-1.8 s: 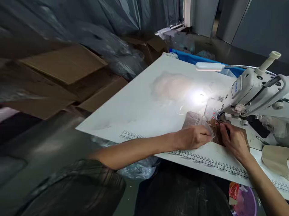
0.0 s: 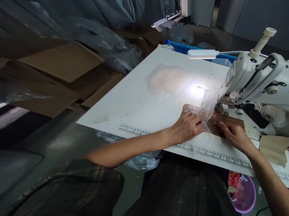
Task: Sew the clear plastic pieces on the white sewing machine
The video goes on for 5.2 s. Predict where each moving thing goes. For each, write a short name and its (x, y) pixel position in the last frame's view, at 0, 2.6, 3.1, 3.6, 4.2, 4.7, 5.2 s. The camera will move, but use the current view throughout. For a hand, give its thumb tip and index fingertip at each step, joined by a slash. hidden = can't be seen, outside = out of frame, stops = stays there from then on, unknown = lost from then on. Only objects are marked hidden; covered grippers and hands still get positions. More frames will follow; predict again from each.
clear plastic piece: (205, 113) (200, 115) (200, 112) (200, 109) (205, 115) stops
left hand: (205, 128)/(198, 127) (211, 102)/(212, 103) (207, 95)/(207, 97) (202, 90)/(206, 87) (208, 114)/(212, 110) (210, 110)/(216, 105) (210, 109)/(214, 110)

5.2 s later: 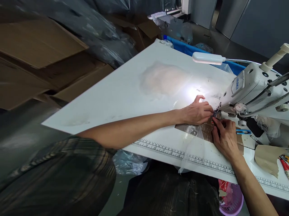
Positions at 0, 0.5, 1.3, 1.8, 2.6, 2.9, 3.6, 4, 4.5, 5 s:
clear plastic piece: (205, 122) (204, 121) (207, 116) stops
left hand: (209, 115)/(212, 116) (209, 113)/(213, 114) (209, 122)/(200, 121) (208, 125)/(206, 110) (205, 123)/(206, 121) (207, 124)/(209, 118) (206, 124)/(210, 117) (206, 124)/(210, 118) (208, 127)/(208, 129) (207, 127)/(205, 127)

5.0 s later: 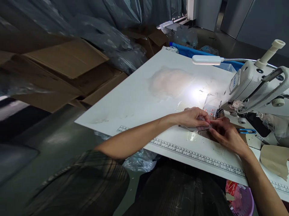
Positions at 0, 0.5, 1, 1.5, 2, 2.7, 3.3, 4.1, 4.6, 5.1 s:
clear plastic piece: (209, 114) (209, 112) (208, 115) (209, 115) (212, 120) (211, 120) (211, 121) (208, 114) stops
left hand: (209, 125)/(207, 126) (208, 127)/(208, 127) (211, 129)/(210, 128) (212, 124)/(213, 109) (212, 130)/(211, 114) (205, 126)/(211, 118) (212, 170)/(203, 151) (219, 97)/(220, 99) (206, 124)/(205, 125) (208, 131)/(206, 132)
right hand: (211, 129)/(209, 124) (212, 125)/(210, 128) (211, 134)/(208, 135) (221, 133)/(216, 135) (207, 137)/(209, 140) (231, 160)/(221, 162) (231, 141)/(232, 146) (215, 129)/(208, 121) (217, 128)/(210, 122) (220, 131)/(211, 125)

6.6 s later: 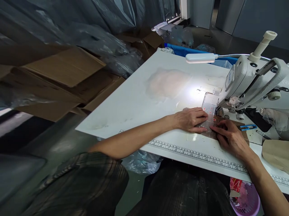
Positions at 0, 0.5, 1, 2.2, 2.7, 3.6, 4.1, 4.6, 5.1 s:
clear plastic piece: (209, 112) (209, 112) (210, 111) (209, 108) (209, 109) (210, 111) (210, 110) (209, 108) (209, 105)
left hand: (206, 130)/(206, 122) (207, 131)/(209, 121) (210, 123)/(211, 117) (212, 121)/(214, 113) (213, 121)/(214, 114) (209, 124)/(210, 125) (208, 126)/(208, 125) (207, 126)/(209, 125) (209, 126)/(211, 119)
right hand: (218, 132)/(209, 128) (218, 132)/(209, 128) (219, 130)/(210, 125) (219, 127)/(211, 121) (219, 126)/(212, 121) (220, 126)/(212, 121) (220, 127)/(212, 120) (219, 125)/(213, 118) (218, 124)/(214, 116)

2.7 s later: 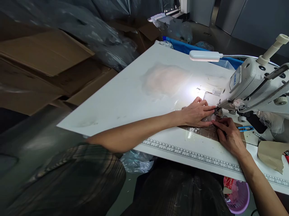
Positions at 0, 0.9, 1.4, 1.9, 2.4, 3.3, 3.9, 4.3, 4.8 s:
clear plastic piece: (209, 110) (210, 111) (210, 110) (209, 108) (209, 106) (210, 103) (209, 104) (210, 101) (209, 105)
left hand: (212, 122)/(213, 114) (209, 124)/(209, 126) (207, 126)/(207, 126) (206, 127)/(208, 125) (208, 127)/(210, 120) (210, 128)/(211, 113) (210, 126)/(212, 110) (210, 122)/(207, 110) (210, 94)/(212, 97)
right hand: (218, 127)/(211, 122) (219, 127)/(211, 122) (219, 128)/(211, 121) (218, 126)/(212, 119) (217, 125)/(213, 117) (227, 112)/(220, 120) (230, 116)/(227, 119) (229, 118)/(227, 120) (230, 119)/(227, 120)

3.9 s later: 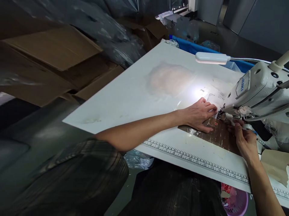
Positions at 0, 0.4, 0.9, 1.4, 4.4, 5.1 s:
scissors with red and yellow handles: outside outside outside outside hidden (244, 128)
left hand: (212, 130)/(215, 113) (212, 126)/(210, 113) (214, 96)/(216, 99) (212, 96)/(216, 97) (216, 95)/(214, 95) (216, 115)/(217, 116)
right hand: (235, 121)/(231, 124) (233, 123)/(231, 125) (233, 123)/(231, 124) (229, 120)/(229, 119) unknown

